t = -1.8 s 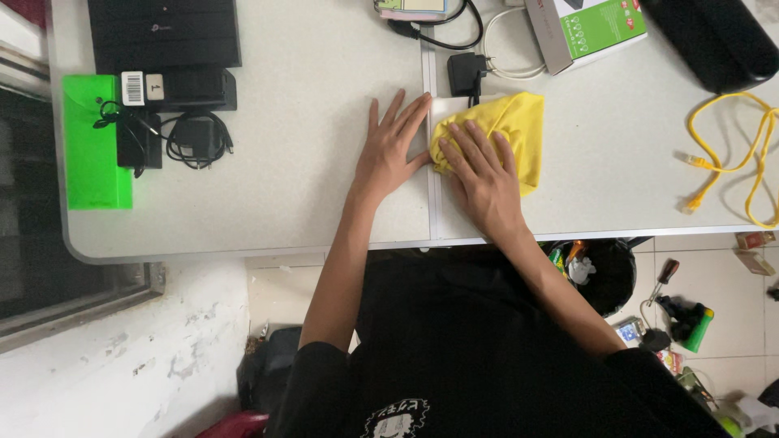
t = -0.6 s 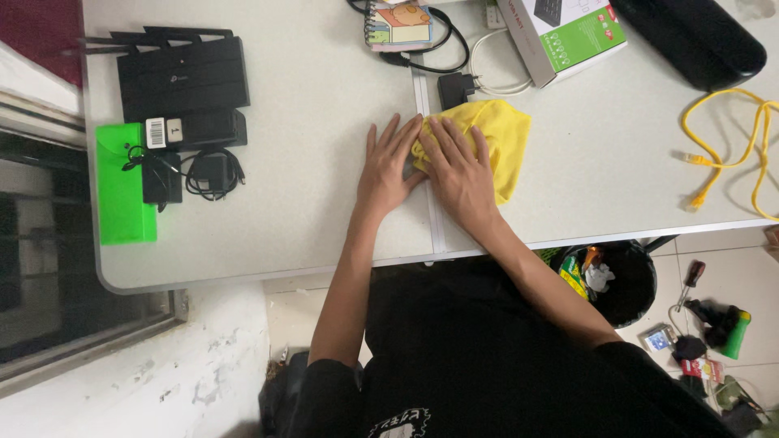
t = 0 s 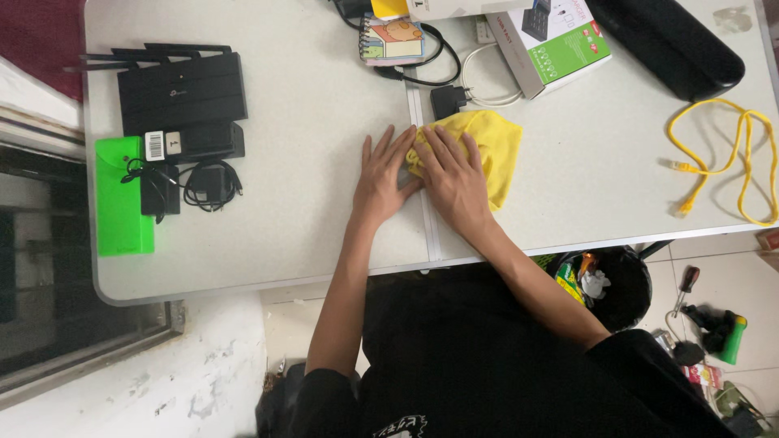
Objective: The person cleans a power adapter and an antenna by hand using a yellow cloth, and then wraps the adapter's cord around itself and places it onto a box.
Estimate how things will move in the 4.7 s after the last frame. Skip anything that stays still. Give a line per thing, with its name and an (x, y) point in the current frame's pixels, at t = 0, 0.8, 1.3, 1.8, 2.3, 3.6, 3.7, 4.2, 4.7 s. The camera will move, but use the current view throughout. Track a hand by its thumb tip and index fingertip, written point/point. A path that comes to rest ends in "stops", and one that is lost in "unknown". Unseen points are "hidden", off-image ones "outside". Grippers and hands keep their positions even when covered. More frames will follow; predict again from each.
yellow cloth: (475, 152) (496, 160) (503, 168) (503, 166) (609, 176) (639, 194) (619, 191) (529, 170) (470, 149)
left hand: (421, 187)/(414, 130) (431, 186)/(417, 131) (433, 184)/(417, 129) (431, 184)/(414, 129) (551, 153)/(565, 132) (606, 179)/(617, 166) (573, 172)/(586, 161) (459, 188)/(430, 135) (428, 189)/(408, 125)
right hand: (425, 171)/(419, 142) (499, 146)/(502, 118) (486, 176)/(491, 150) (493, 149)/(499, 126) (622, 152)/(634, 130) (648, 173)/(659, 151) (628, 173)/(635, 148) (525, 156)/(538, 131) (439, 177)/(430, 145)

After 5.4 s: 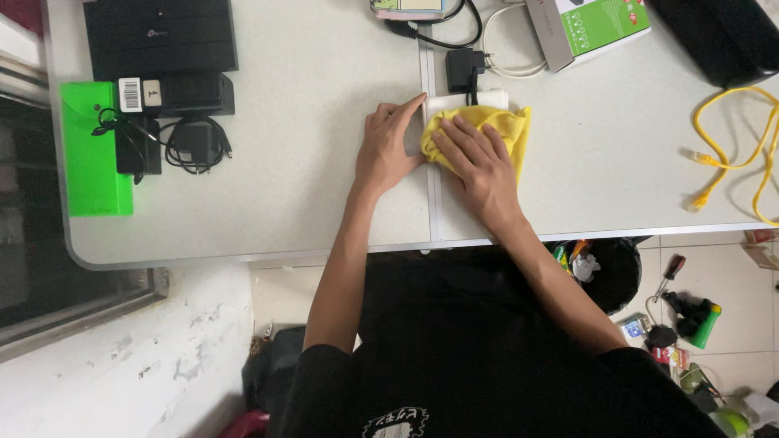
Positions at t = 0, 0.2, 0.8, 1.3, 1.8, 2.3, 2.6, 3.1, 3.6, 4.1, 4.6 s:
yellow cloth: (480, 139) (493, 144) (519, 108) (521, 127) (520, 117) (519, 104) (517, 100) (523, 133) (519, 98) (521, 137) (515, 107)
right hand: (445, 164)/(434, 131) (472, 177)/(466, 151) (493, 123)/(496, 92) (499, 147)/(496, 119) (492, 145)/(492, 116) (496, 116)/(499, 91) (492, 117)/(499, 83) (495, 155)/(502, 122) (500, 102)/(506, 75) (497, 158)/(504, 124) (497, 113)/(501, 88)

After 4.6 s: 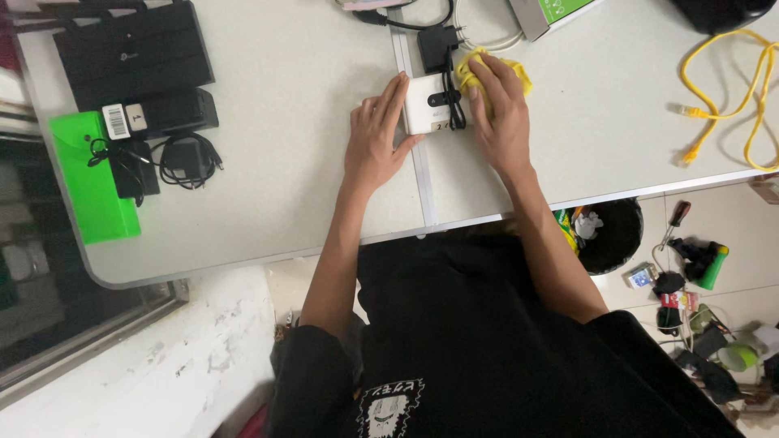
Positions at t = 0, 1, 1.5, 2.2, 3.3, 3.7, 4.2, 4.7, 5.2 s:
yellow cloth: (492, 80) (490, 84) (495, 103) (488, 76) (490, 108) (487, 88) (487, 100) (485, 84) (484, 104)
left hand: (422, 139)/(402, 77) (421, 134)/(424, 98) stops
right hand: (474, 89)/(475, 63) (464, 98)/(464, 70) (479, 138)/(469, 99) (457, 105)/(462, 64) (468, 142)/(462, 107) (463, 110)/(462, 76) (466, 136)/(461, 96) (463, 109)/(458, 74) (462, 135)/(457, 98)

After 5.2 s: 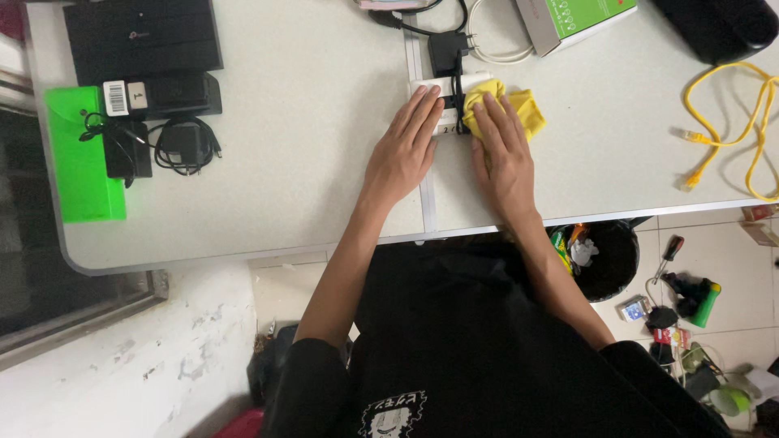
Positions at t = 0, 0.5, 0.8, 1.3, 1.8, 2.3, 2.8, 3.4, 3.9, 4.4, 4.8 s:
yellow cloth: (503, 112) (501, 91) (502, 89) (509, 118) (507, 85) (518, 128) (514, 85) (517, 132) (463, 94) (461, 123) (466, 129)
left hand: (435, 138)/(440, 98) (433, 139)/(441, 101) (430, 137)/(442, 99) (431, 137)/(442, 98) (428, 133)/(442, 100) (426, 133)/(442, 100) (428, 135)/(444, 101) (431, 135)/(439, 98) (420, 152)/(389, 66) (417, 146)/(392, 69) (415, 148)/(408, 84)
right hand: (478, 141)/(477, 104) (474, 109)/(475, 74) (475, 114)/(476, 76) (482, 145)/(482, 109) (490, 94)/(496, 62) (496, 143)/(505, 112) (502, 86)/(508, 61) (497, 151)/(505, 116) (433, 128)/(421, 99) (430, 161)/(415, 134) (437, 161)/(422, 136)

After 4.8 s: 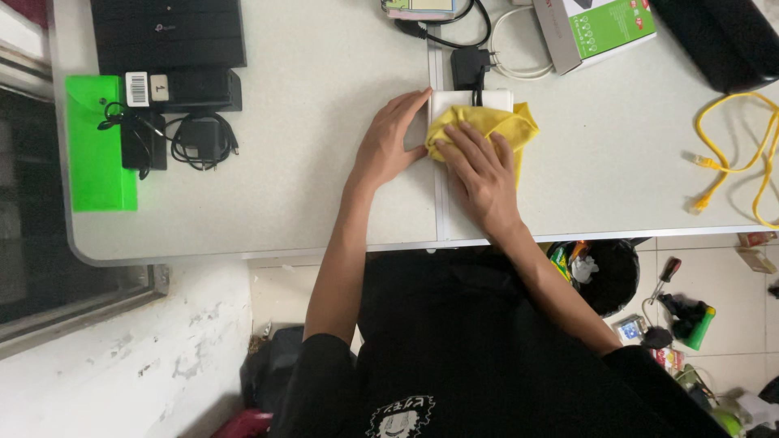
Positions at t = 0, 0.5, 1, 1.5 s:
yellow cloth: (484, 136) (486, 126) (516, 136) (582, 131)
right hand: (453, 166)/(441, 140) (437, 151)/(433, 126) (494, 172)/(482, 156) (540, 143)/(551, 121)

